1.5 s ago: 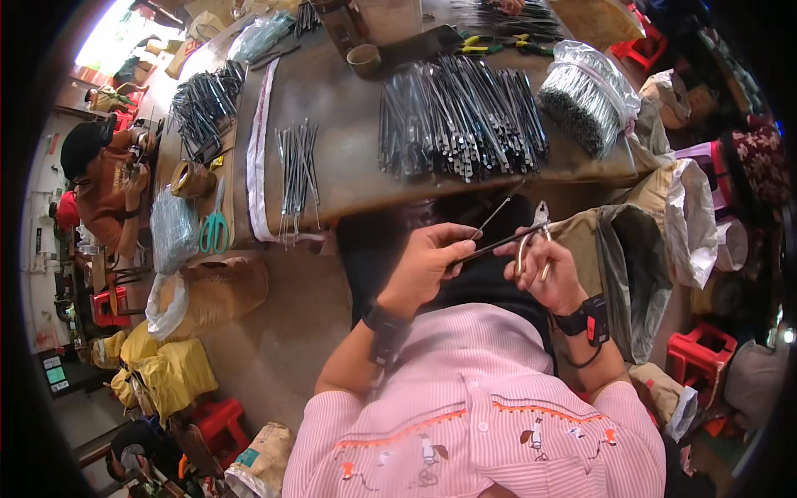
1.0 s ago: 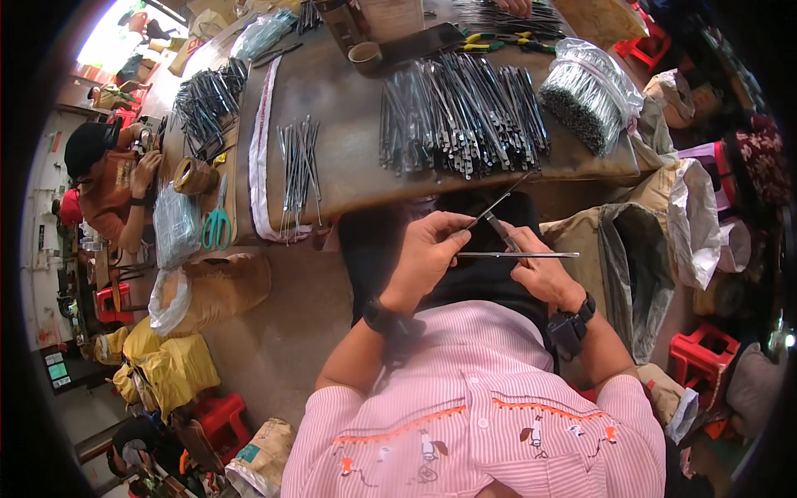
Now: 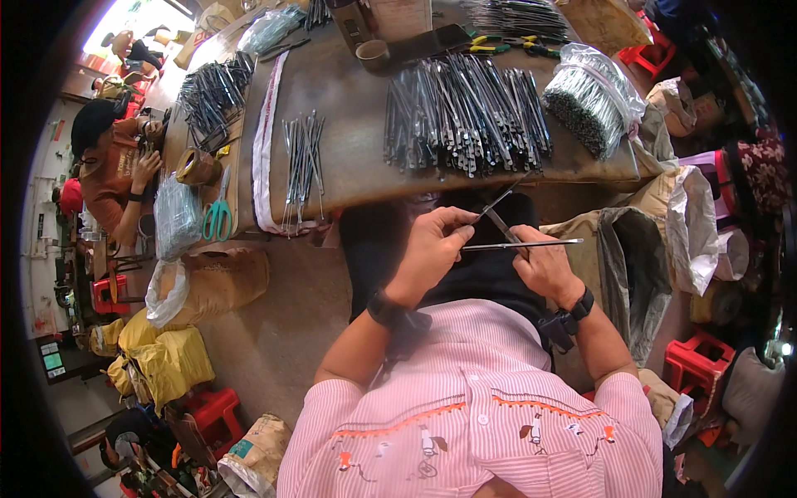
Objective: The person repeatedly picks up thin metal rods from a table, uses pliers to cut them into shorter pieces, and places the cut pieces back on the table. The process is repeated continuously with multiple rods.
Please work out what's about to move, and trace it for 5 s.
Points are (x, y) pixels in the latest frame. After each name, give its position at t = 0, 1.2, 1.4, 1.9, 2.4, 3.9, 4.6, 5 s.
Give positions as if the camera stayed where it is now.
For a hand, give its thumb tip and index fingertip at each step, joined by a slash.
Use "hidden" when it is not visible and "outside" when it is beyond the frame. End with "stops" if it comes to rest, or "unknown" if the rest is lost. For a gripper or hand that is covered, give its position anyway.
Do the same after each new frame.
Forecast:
brown-handled pliers: (508, 233) (533, 215) (533, 216) (545, 221) (573, 215) (617, 162) (558, 204) (529, 217)
metal rod with attached wire: (518, 244) (304, 170) hidden hidden hidden hidden hidden hidden
flat metal rod: hidden hidden hidden (379, 116) (381, 124) (387, 155) (463, 192) (458, 188)
thin metal wire: hidden hidden hidden hidden hidden (620, 143) (526, 206) (532, 200)
left hand: (471, 230)/(476, 222) (319, 162)/(305, 160) (371, 140)/(358, 138) (376, 138)/(368, 141) (372, 153)/(375, 153) (390, 203)/(388, 193) (477, 241)/(472, 226) (478, 242)/(475, 229)
right hand: (520, 254)/(515, 236) (532, 240)/(523, 223) (532, 242)/(522, 226) (541, 244)/(531, 230) (564, 233)/(558, 224) (624, 139)/(620, 142) (533, 197)/(535, 192) (500, 220)/(506, 210)

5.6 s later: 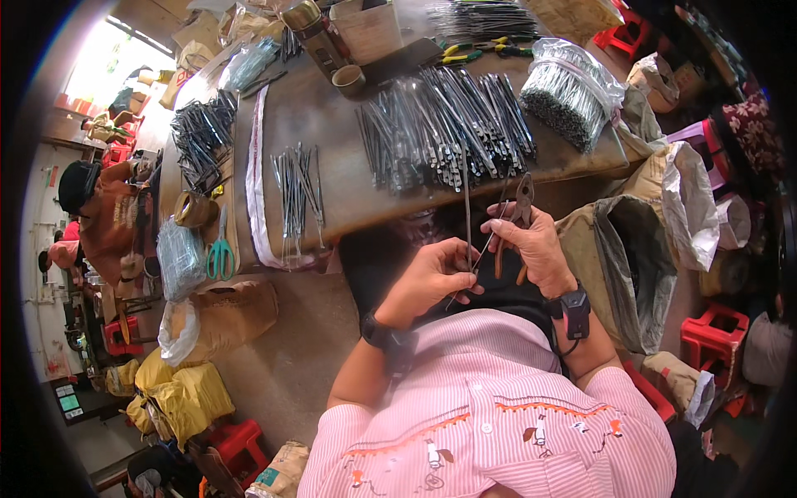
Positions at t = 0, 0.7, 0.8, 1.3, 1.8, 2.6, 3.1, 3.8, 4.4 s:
brown-handled pliers: (518, 220) (521, 224) (529, 228) (502, 239) (503, 238) (501, 223) (509, 222) (530, 222) (613, 155)
flat metal rod: (467, 209) (473, 236) (489, 240) (513, 255) (521, 250) (315, 184) (302, 190) hidden hidden
thin metal wire: (481, 253) (485, 216) (478, 221) (491, 206) (494, 204) (315, 186) (303, 194) hidden hidden
flat metal rod: hidden hidden hidden hidden hidden hidden hidden (366, 147) (353, 176)
left hand: (475, 277)/(480, 260) (468, 240)/(465, 241) (466, 241)/(465, 238) (465, 234)/(470, 223) (469, 235)/(473, 226) (320, 202)/(313, 199) (313, 207)/(299, 211) (370, 182)/(372, 185) (349, 212)/(346, 206)
right hand: (496, 222)/(494, 213) (508, 211)/(498, 216) (533, 203)/(516, 207) (515, 278)/(494, 243) (518, 257)/(510, 245) (505, 252)/(491, 234) (513, 250)/(497, 233) (531, 247)/(518, 239) (604, 148)/(599, 146)

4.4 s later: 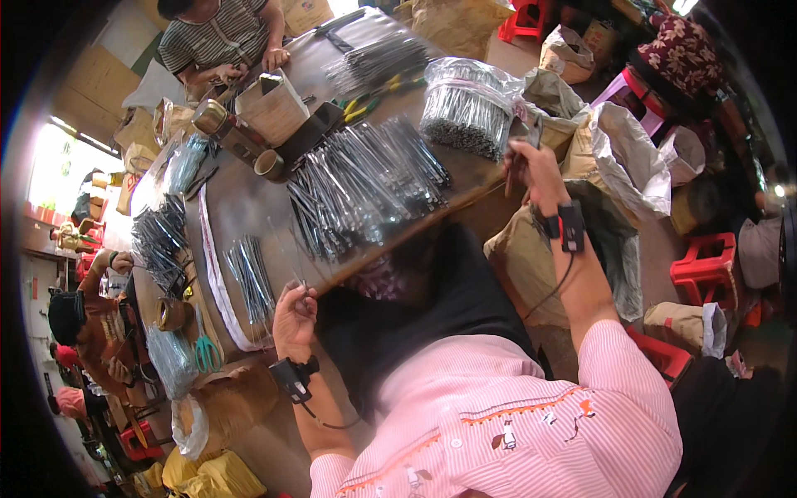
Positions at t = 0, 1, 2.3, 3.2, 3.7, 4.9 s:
brown-handled pliers: (526, 152) (527, 166) (435, 258) (438, 248) (452, 251) (448, 272)
flat metal rod: (294, 255) (288, 269) (358, 263) (389, 248) (399, 275) (466, 282)
thin metal wire: hidden (512, 156) (432, 243) (415, 278) (420, 255) (429, 243)
left hand: (300, 288)/(295, 283) (318, 310)/(309, 300) (399, 296)/(393, 287) (399, 290)/(409, 288) (413, 287)/(409, 286) (411, 282)/(412, 268)
right hand: (515, 148)/(509, 148) (511, 165)/(511, 165) (408, 271)/(409, 260) (416, 260)/(417, 254) (441, 238)/(431, 251) (467, 283)/(457, 274)

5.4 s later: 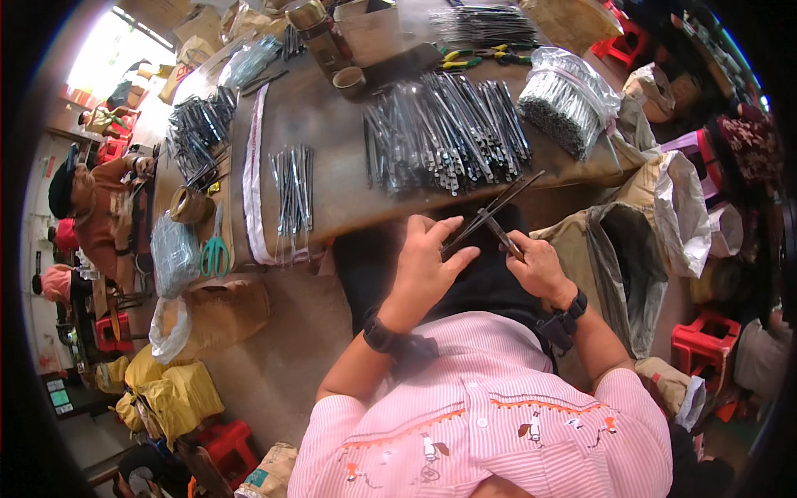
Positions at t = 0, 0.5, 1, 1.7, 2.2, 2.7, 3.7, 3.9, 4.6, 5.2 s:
brown-handled pliers: (503, 237) (507, 229) (486, 236) (439, 235) (442, 231) (540, 229) (601, 173) (607, 174) (591, 169) (536, 197)
flat metal rod: (491, 213) (301, 176) hidden hidden hidden hidden hidden hidden hidden hidden
thin metal wire: (494, 204) (301, 180) hidden hidden hidden hidden hidden hidden hidden hidden
flat metal rod: hidden hidden hidden (363, 145) (365, 151) (372, 146) (364, 181) (362, 181) (362, 185) (437, 206)
thin metal wire: hidden hidden hidden hidden hidden hidden hidden hidden (589, 156) (506, 209)
left hand: (465, 245)/(458, 221) (304, 204)/(297, 204) (330, 189)/(317, 183) (386, 173)/(370, 160) (380, 177)/(378, 175) (371, 177)/(360, 179) (350, 219)/(357, 211) (350, 221)/(358, 211) (358, 235)/(365, 221) (454, 253)/(449, 241)
right hand: (512, 256)/(509, 246) (512, 254)/(500, 239) (470, 265)/(477, 259) (409, 280)/(421, 256) (419, 269)/(424, 254) (530, 232)/(525, 233) (583, 170)/(585, 166) (586, 163)/(590, 162) (593, 151)/(589, 152) (511, 202)/(513, 193)

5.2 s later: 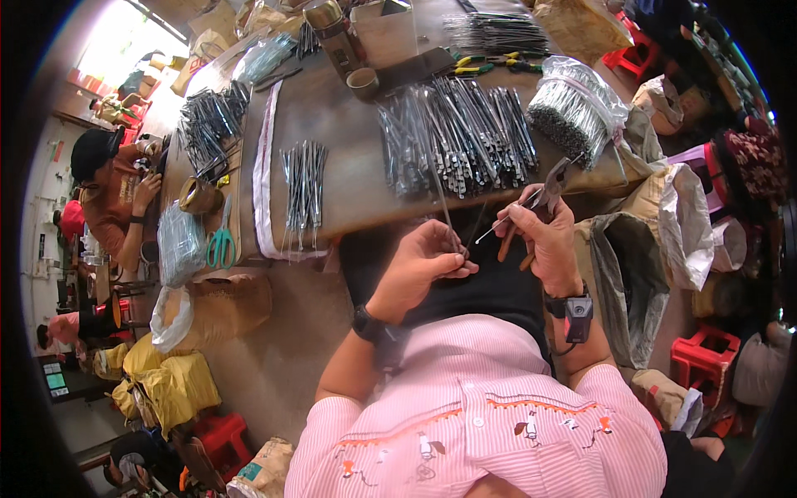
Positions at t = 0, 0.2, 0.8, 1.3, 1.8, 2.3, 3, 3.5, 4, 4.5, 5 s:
brown-handled pliers: (542, 203) (540, 212) (544, 206) (520, 219) (516, 220) (537, 246) (513, 247) (512, 249) (511, 247) (498, 242) (511, 237)
flat metal rod: (445, 208) (446, 208) (430, 210) (464, 222) (468, 233) (506, 254) (525, 271) (525, 260) (522, 255) (476, 213) (297, 190)
thin metal wire: (512, 213) (508, 218) (498, 216) (482, 253) (493, 228) (500, 228) (506, 216) (501, 221) (500, 215) (480, 205) (298, 193)
left hand: (459, 254)/(455, 242) (464, 254)/(460, 243) (456, 257)/(454, 245) (476, 284)/(481, 262) (479, 248)/(475, 249) (482, 255)/(486, 246) (478, 247)/(485, 235) (482, 250)/(487, 240) (481, 247)/(486, 236) (448, 249)/(445, 227) (301, 203)/(294, 206)
right hand: (516, 206)/(519, 198) (510, 216)/(513, 206) (514, 203)/(516, 190) (497, 224)/(494, 215) (491, 225)/(493, 220) (539, 256)/(519, 244) (527, 280)/(510, 244) (527, 270)/(523, 260) (524, 270)/(521, 258) (506, 261)/(501, 249) (518, 265)/(505, 253)

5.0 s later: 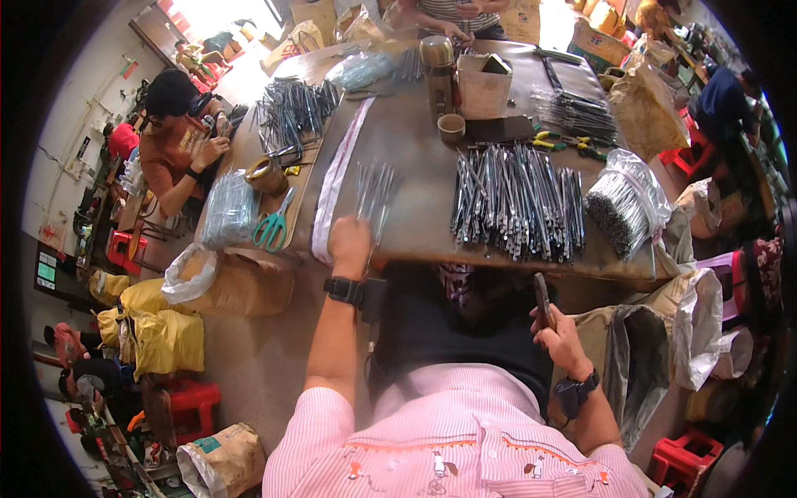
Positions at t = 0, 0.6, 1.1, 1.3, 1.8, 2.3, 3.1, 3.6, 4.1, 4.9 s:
brown-handled pliers: (544, 305) (537, 313) (531, 316) (523, 315) (529, 323) (538, 321) (603, 306) (627, 272) (626, 277) (639, 259)
flat metal rod: hidden hidden (468, 177) (467, 175) (436, 180) (424, 211) (421, 224) (423, 218) (436, 229) (442, 230)
left hand: (365, 218)/(356, 219) (458, 194)/(456, 186) (487, 194)/(478, 181) (478, 195)/(473, 184) (425, 219)/(427, 207) (419, 251)/(425, 236) (413, 263)/(422, 245) (412, 262)/(419, 244) (423, 270)/(431, 254) (427, 271)/(436, 254)
right hand: (544, 331)/(535, 318) (540, 330)/(541, 327) (534, 332)/(534, 327) (527, 331)/(528, 324) (527, 339)/(528, 334) (528, 341)/(528, 338) (606, 314)/(600, 298) (621, 260)/(617, 265) (627, 258)/(622, 264) (630, 250)/(629, 257)

